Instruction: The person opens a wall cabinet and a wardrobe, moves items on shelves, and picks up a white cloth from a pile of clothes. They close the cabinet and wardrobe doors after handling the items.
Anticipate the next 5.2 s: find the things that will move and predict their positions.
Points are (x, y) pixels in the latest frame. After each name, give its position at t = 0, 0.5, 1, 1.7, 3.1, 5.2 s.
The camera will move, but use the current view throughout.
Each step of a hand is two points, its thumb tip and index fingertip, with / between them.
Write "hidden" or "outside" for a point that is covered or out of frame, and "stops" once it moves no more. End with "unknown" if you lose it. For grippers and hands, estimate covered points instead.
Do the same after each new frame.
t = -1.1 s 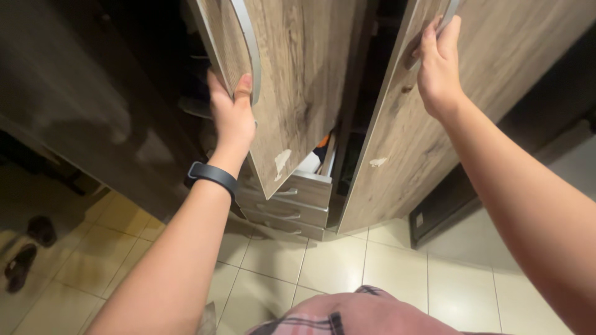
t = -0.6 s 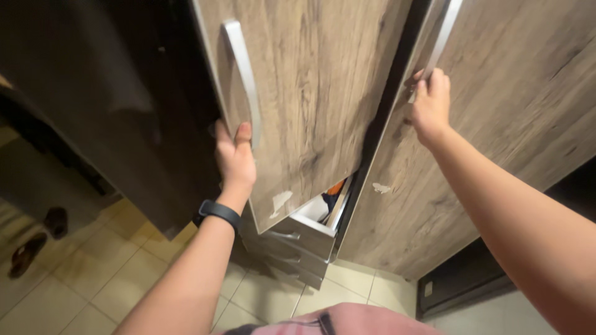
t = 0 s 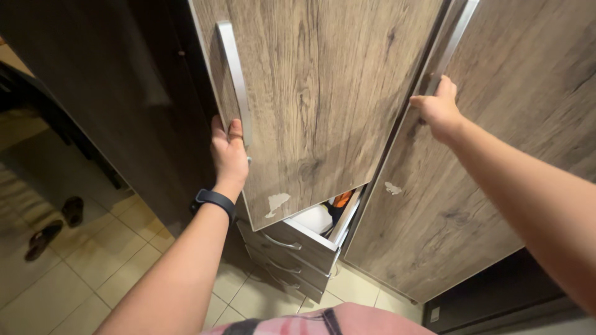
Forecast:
short wooden wardrobe door with silver handle: (307, 98) (314, 106) (321, 126) (414, 181) (427, 201) hidden
tall wooden wardrobe door with silver handle: (484, 149) (326, 308) (326, 308) (326, 308) (326, 308) hidden
left hand: (237, 119)/(233, 114) (244, 130)/(235, 123) (274, 180)/(265, 170) (272, 289)/(279, 248) (205, 308)/(217, 281) (141, 229)/(150, 219)
right hand: (415, 101)/(429, 80) (325, 147)/(321, 117) (294, 176)/(290, 172) (366, 197)/(353, 203) (283, 298)/(284, 284) unknown

